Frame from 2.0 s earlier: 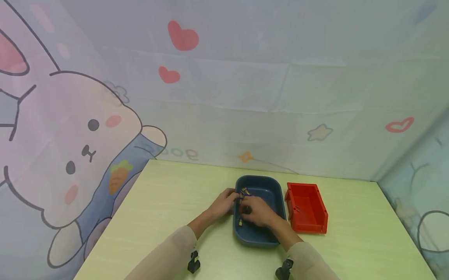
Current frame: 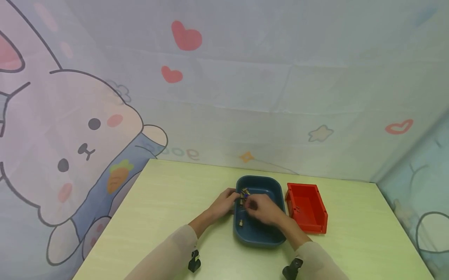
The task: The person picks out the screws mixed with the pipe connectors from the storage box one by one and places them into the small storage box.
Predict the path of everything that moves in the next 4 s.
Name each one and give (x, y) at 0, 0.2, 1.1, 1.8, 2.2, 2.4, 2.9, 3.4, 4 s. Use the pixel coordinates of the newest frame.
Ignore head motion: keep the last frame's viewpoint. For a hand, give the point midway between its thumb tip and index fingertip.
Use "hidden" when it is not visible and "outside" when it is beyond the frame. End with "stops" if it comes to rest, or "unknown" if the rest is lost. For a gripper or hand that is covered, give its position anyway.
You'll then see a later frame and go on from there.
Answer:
small silver screw: hidden (246, 205) (261, 202) (265, 201) (267, 197) (273, 195) (285, 193) (294, 190) hidden
right hand: (244, 205) (247, 203) (259, 199) (264, 197) (267, 195) (271, 193) (283, 192) (292, 190) unknown

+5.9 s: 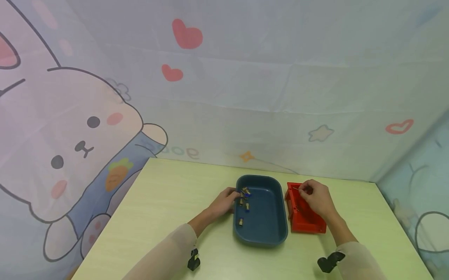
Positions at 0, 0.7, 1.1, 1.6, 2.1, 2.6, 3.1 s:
right hand: (294, 187) (293, 188) (293, 187) (283, 184) (273, 184) (264, 182) (257, 180)

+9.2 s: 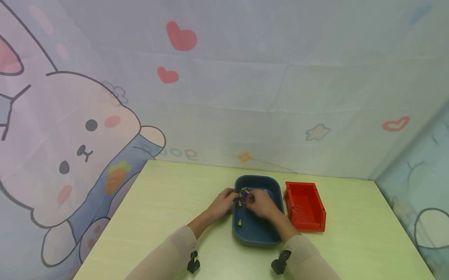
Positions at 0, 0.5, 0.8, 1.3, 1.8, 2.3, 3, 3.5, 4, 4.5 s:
small silver screw: hidden hidden (249, 196) (255, 195) (263, 194) (271, 191) (281, 190) (287, 188) (294, 186) (299, 186)
right hand: (245, 200) (247, 197) (250, 195) (255, 194) (262, 193) (271, 190) (279, 188) (284, 187) (291, 186) (296, 185)

